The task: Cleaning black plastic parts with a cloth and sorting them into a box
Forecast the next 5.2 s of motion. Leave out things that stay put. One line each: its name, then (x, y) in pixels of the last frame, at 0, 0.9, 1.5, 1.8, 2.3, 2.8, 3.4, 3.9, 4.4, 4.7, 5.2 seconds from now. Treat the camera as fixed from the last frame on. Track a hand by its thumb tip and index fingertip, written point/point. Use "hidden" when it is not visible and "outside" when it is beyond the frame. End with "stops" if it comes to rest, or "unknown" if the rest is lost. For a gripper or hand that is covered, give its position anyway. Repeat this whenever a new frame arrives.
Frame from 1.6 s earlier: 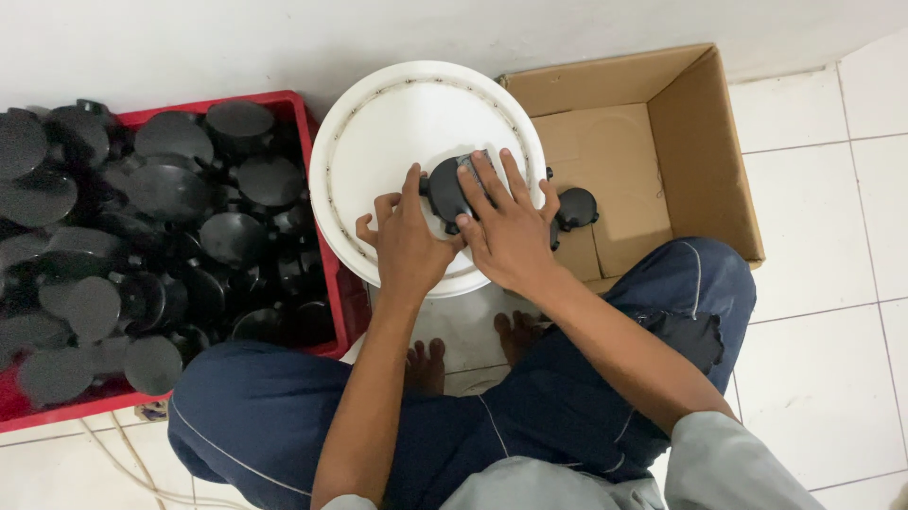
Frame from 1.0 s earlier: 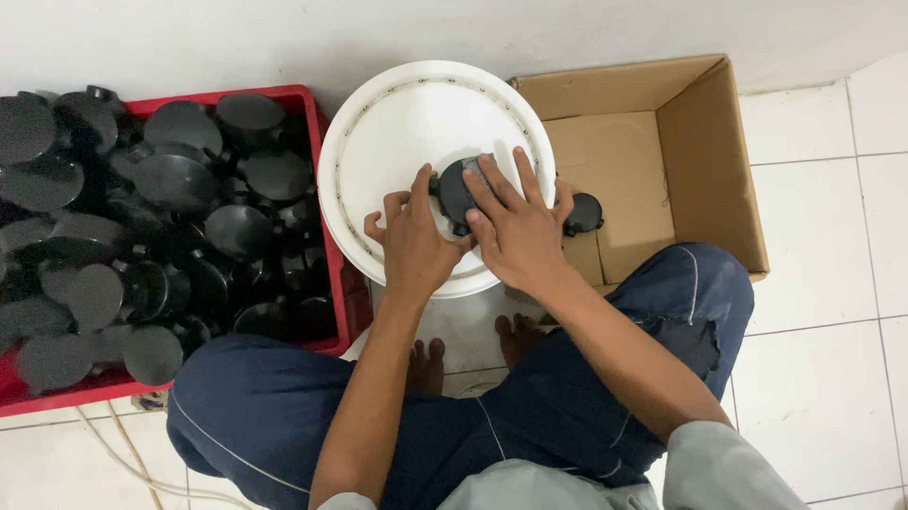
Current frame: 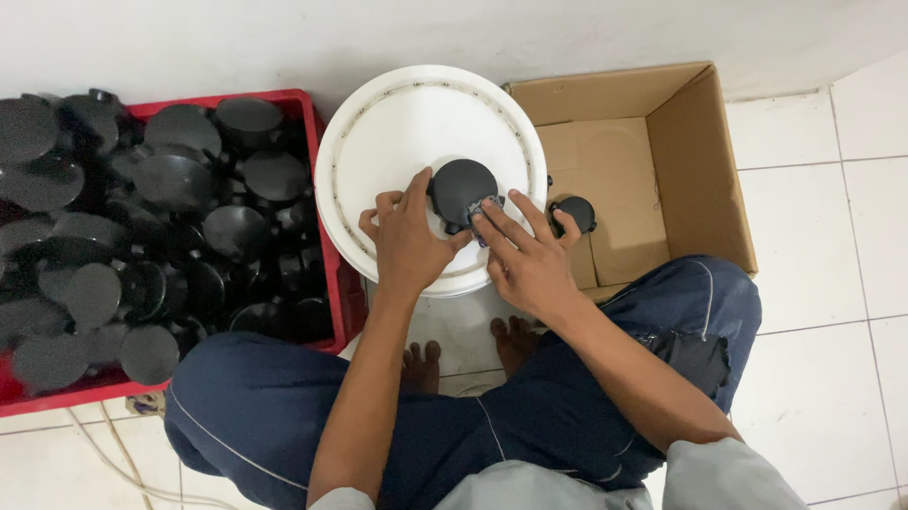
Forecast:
round black plastic junction box: (463, 191) (464, 192) (458, 211) (449, 208) stops
small blue patterned cloth: (482, 214) (522, 189) (491, 196) (468, 188) (479, 185) (478, 184) (487, 192) (483, 187) (486, 194) (487, 197) (471, 191)
left hand: (469, 236)/(428, 173) (452, 210)/(450, 174) (468, 222)/(450, 181) (464, 217)/(444, 177) stops
right hand: (496, 246)/(472, 220) (514, 190)/(516, 177) (502, 202)/(489, 186) (488, 205)/(465, 182) (499, 208)/(477, 180) (498, 209)/(476, 180) (495, 206)/(478, 180) (498, 211)/(482, 178) (500, 216)/(491, 182) (497, 218)/(491, 185) (489, 216)/(473, 184)

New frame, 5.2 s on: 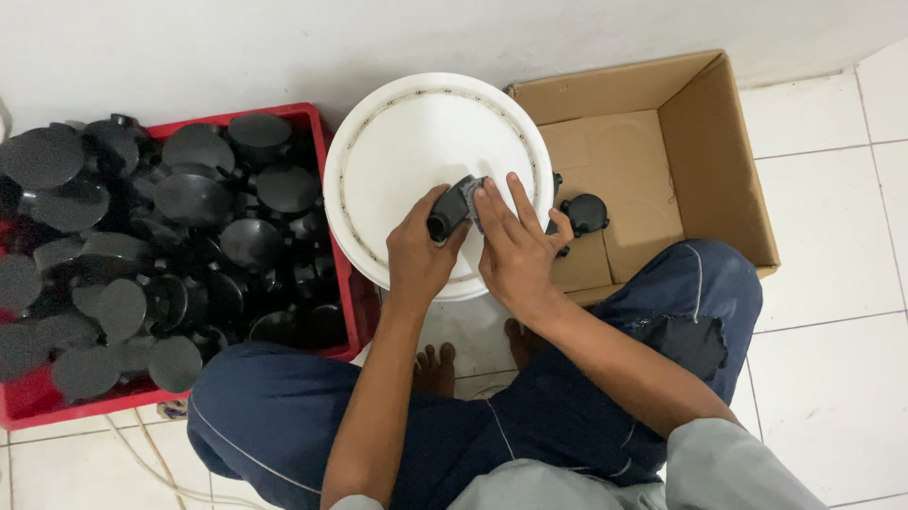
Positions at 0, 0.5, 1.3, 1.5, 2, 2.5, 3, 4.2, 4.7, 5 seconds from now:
small blue patterned cloth: (474, 197) (471, 181) (478, 182) (504, 188) (507, 206) (510, 192) (487, 209) (478, 209) stops
left hand: (469, 222)/(446, 187) (469, 225)/(447, 187) (465, 227)/(442, 192) (458, 216)/(432, 187) (446, 217)/(439, 186) (476, 238)/(463, 190) (470, 223)/(465, 209) (469, 228)/(465, 215) stops
right hand: (493, 221)/(475, 190) (499, 205)/(469, 179) (503, 207)/(474, 179) (521, 202)/(497, 179) (493, 206)/(494, 190) (513, 193)/(516, 170) (486, 213)/(508, 178) (483, 224)/(473, 223) (483, 226)/(476, 226) (483, 228)/(477, 231)

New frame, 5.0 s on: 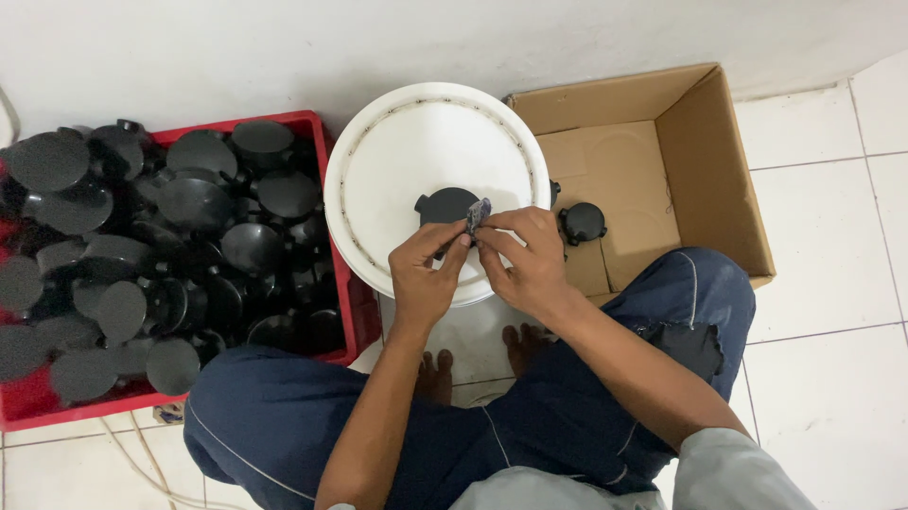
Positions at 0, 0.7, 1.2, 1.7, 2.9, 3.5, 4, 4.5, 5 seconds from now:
small blue patterned cloth: (478, 217) (482, 232) (518, 213) (486, 225) (505, 237) (523, 219) (486, 233) (481, 227) (486, 204)
left hand: (467, 238)/(466, 222) (466, 230)/(465, 226) (479, 243)/(448, 192) (470, 228)/(429, 182) (483, 248)/(446, 193) (459, 243)/(437, 192) (469, 241)/(442, 202) (471, 240)/(448, 208) (473, 238)/(448, 210)
right hand: (482, 234)/(476, 237) (477, 234)/(476, 218) (510, 211)/(514, 198) (492, 228)/(480, 216) (501, 233)/(493, 228) (529, 211)/(520, 209) (482, 244)/(467, 236) (486, 238)/(465, 227) (499, 217)/(468, 208)

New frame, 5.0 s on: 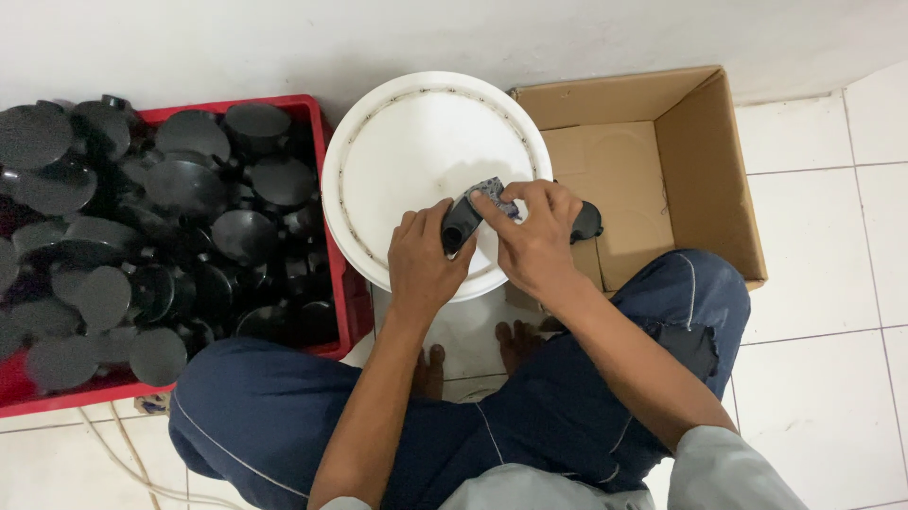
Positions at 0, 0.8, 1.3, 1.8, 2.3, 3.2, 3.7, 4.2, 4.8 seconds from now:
small blue patterned cloth: (491, 198) (487, 192) (493, 183) (494, 204) (492, 215) (507, 213) (470, 221) (523, 193) (508, 210)
right hand: (502, 212)/(472, 201) (502, 214)/(465, 201) (509, 206)/(478, 190) (507, 219)/(474, 211) (504, 234)/(473, 217) (518, 234)/(487, 214) (487, 241)/(451, 227) (539, 206)/(516, 179) (511, 223)/(495, 212)

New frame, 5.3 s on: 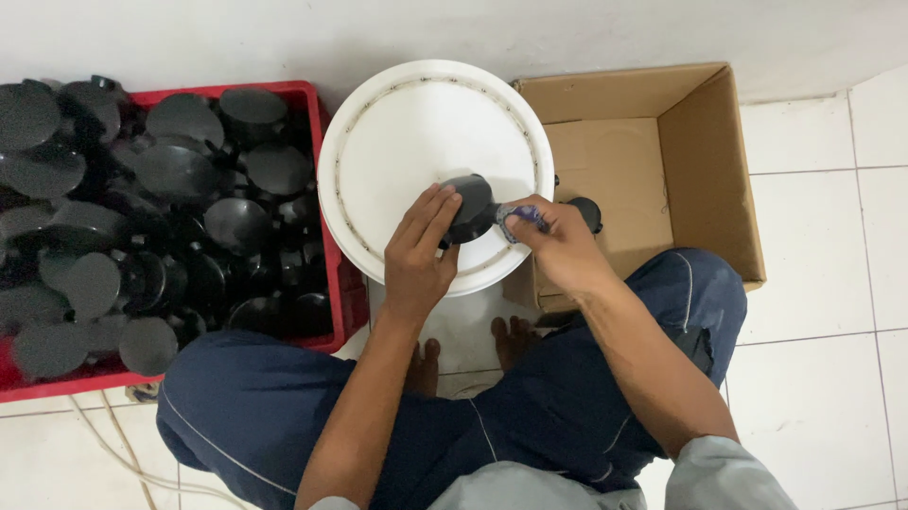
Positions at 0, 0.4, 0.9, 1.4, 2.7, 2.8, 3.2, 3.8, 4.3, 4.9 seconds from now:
round black plastic junction box: (467, 208) (461, 214) (461, 213) (457, 213) (446, 210) (445, 207) (455, 210) (451, 201) stops
small blue patterned cloth: (518, 220) (531, 207) (514, 204) (511, 214) (498, 230) (522, 218) (517, 208) (487, 222) (499, 210) (500, 198)
left hand: (457, 226)/(463, 195) (459, 230)/(444, 193) (458, 232)/(445, 196) (455, 228)/(446, 193) (444, 223)/(452, 193) (447, 222)/(429, 182) (458, 208)/(416, 170) (477, 228)/(468, 219) (480, 225)/(461, 207) (472, 237)/(412, 164)
right hand: (507, 221)/(498, 217) (529, 205)/(517, 194) (520, 197)/(510, 195) (500, 227)/(504, 208) (496, 223)/(497, 228) (520, 213)/(517, 215) (511, 211)/(511, 207) (495, 215)/(498, 215) (488, 219)/(490, 215) (503, 206)/(500, 194)

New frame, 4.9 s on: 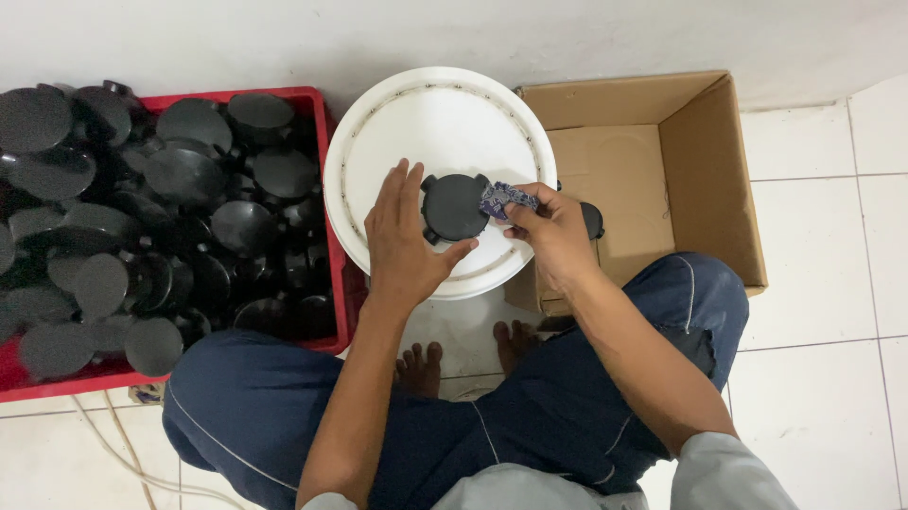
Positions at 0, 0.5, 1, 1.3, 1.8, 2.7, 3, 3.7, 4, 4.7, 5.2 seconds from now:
small blue patterned cloth: (504, 201) (485, 198) (469, 218) (497, 204) (476, 211) (484, 209) (486, 216) (483, 223) (503, 202) (468, 214) (468, 215)
left hand: (476, 240)/(418, 167) (478, 251)/(434, 179) (471, 253)/(439, 176) (460, 221)/(440, 203) (477, 230)/(475, 217) (479, 239)/(480, 213) (478, 238)/(462, 198) (465, 225)/(457, 219) (487, 256)/(431, 182) (467, 249)/(432, 180) (472, 249)/(436, 183)
right hand: (506, 209)/(504, 197) (501, 208)/(489, 199) (487, 234)/(471, 224) (502, 217)/(508, 203) (483, 229)/(484, 219) (490, 221)/(493, 217) (505, 216)/(504, 211) (476, 236)/(478, 220) (515, 209)/(507, 191) (485, 230)/(465, 218) (479, 240)/(464, 225)

